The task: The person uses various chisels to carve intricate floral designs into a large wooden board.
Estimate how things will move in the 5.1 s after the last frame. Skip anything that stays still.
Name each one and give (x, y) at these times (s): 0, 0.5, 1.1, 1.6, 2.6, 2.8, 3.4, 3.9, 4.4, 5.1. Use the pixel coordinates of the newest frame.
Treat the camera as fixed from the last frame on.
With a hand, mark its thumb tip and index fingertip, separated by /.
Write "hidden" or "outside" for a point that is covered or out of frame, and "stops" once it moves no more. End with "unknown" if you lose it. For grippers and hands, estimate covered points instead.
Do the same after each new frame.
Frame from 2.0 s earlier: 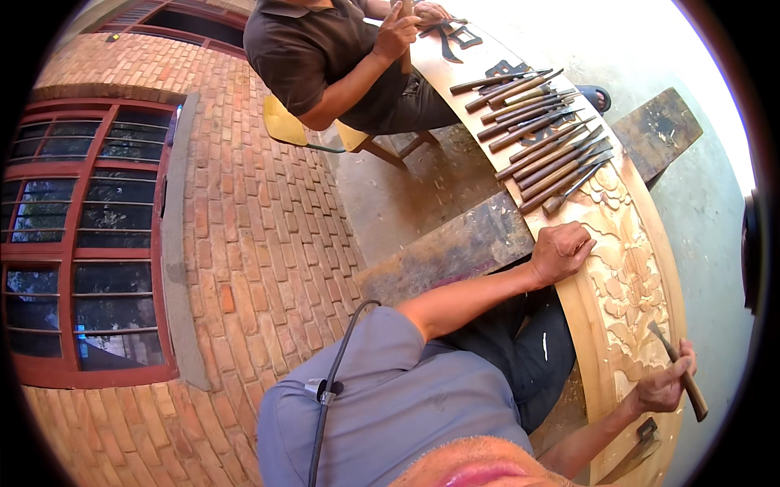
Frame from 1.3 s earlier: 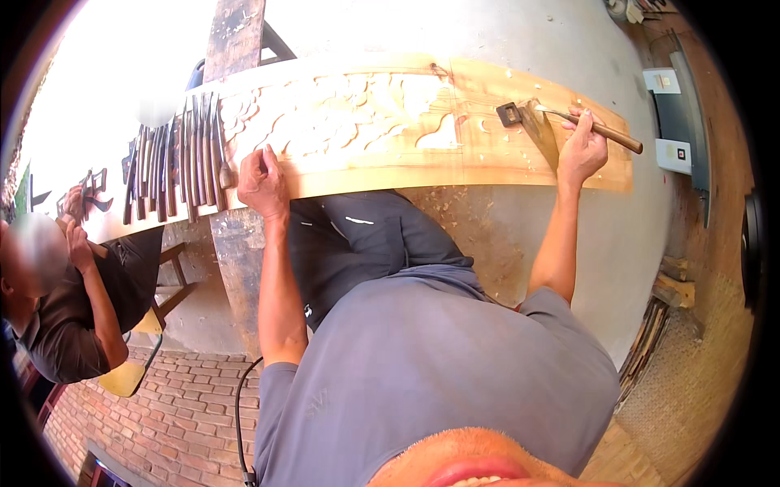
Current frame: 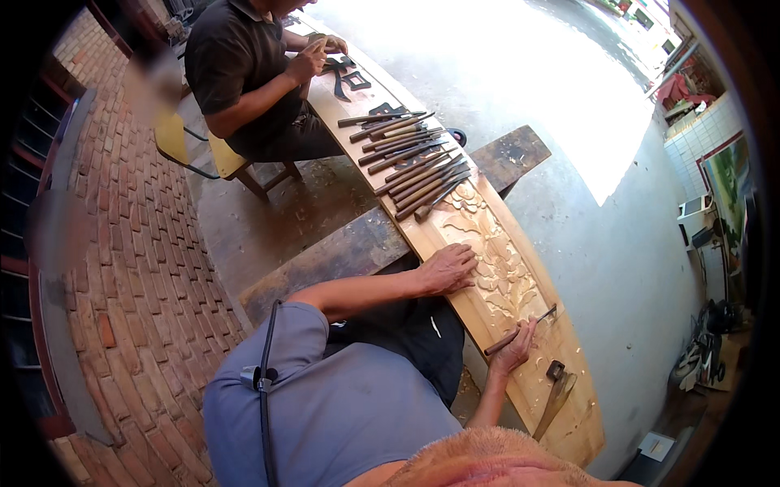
left hand: (469, 287)/(474, 263) (389, 307)/(390, 300) (346, 389)/(377, 369) outside (477, 292)/(484, 260) (483, 269)/(486, 230) (480, 295)/(488, 271) (484, 295)/(490, 280) (477, 283)/(480, 272) (479, 284)/(480, 273)

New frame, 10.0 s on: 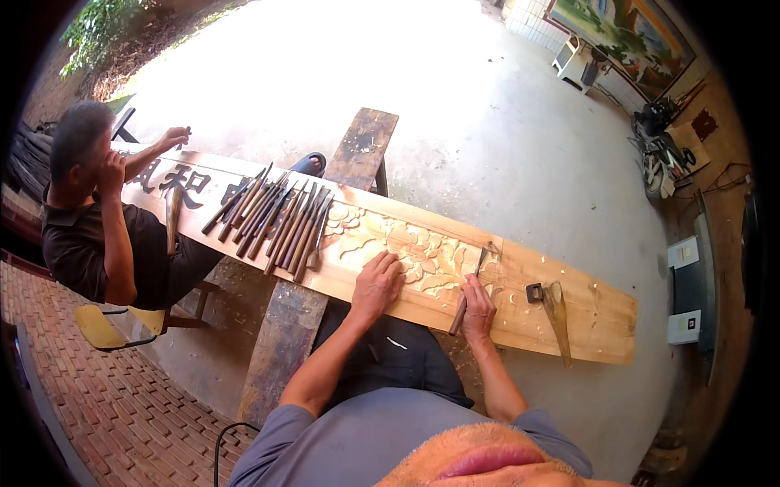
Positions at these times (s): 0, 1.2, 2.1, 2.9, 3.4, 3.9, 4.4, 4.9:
wooden-handled carving chisel: (469, 292) (567, 292) (482, 269) stops
right hand: (467, 293)/(466, 287) (569, 278)/(568, 280) (478, 267)/(477, 259) stops

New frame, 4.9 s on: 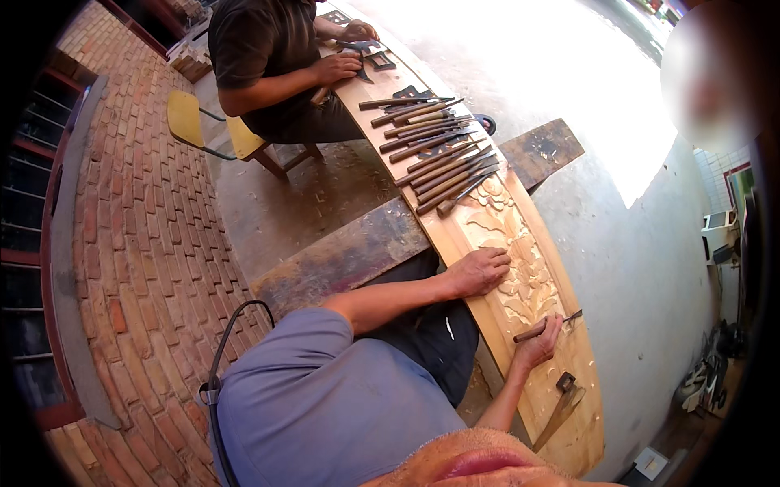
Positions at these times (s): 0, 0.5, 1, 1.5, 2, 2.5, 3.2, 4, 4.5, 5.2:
wooden-handled carving chisel: (547, 326) (548, 325) (545, 327) (549, 327) (516, 210) (488, 206) (492, 200) (495, 205) (498, 205) (514, 205)
left hand: (500, 277)/(503, 271) (499, 273)/(503, 267) (499, 287)/(509, 273) (502, 236)/(505, 224) (486, 123)/(496, 136) (507, 127)/(496, 168) (509, 85)/(504, 133) (511, 90)/(511, 144) (521, 115)/(503, 154) (568, 140)/(533, 169)
right hand: (544, 322)/(548, 316) (548, 315)/(552, 309) (543, 330)/(548, 318) (551, 327)/(558, 318) (509, 201)/(515, 210) (472, 190)/(485, 197) (486, 177)/(488, 193) (489, 183)/(492, 204) (489, 182)/(493, 193) (510, 182)/(510, 191)

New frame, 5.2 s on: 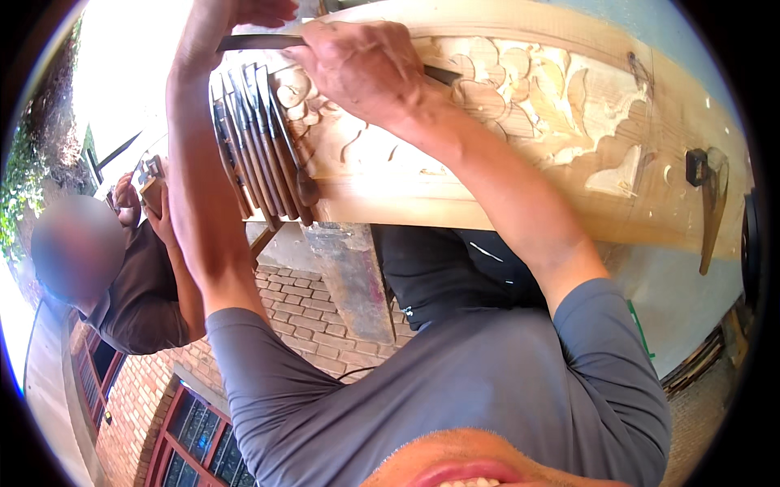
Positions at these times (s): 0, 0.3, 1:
wooden-handled carving chisel: (341, 51) (352, 23) (605, 132)
right hand: (288, 59)/(311, 52) (336, 3)/(349, 8) (591, 129)/(601, 111)

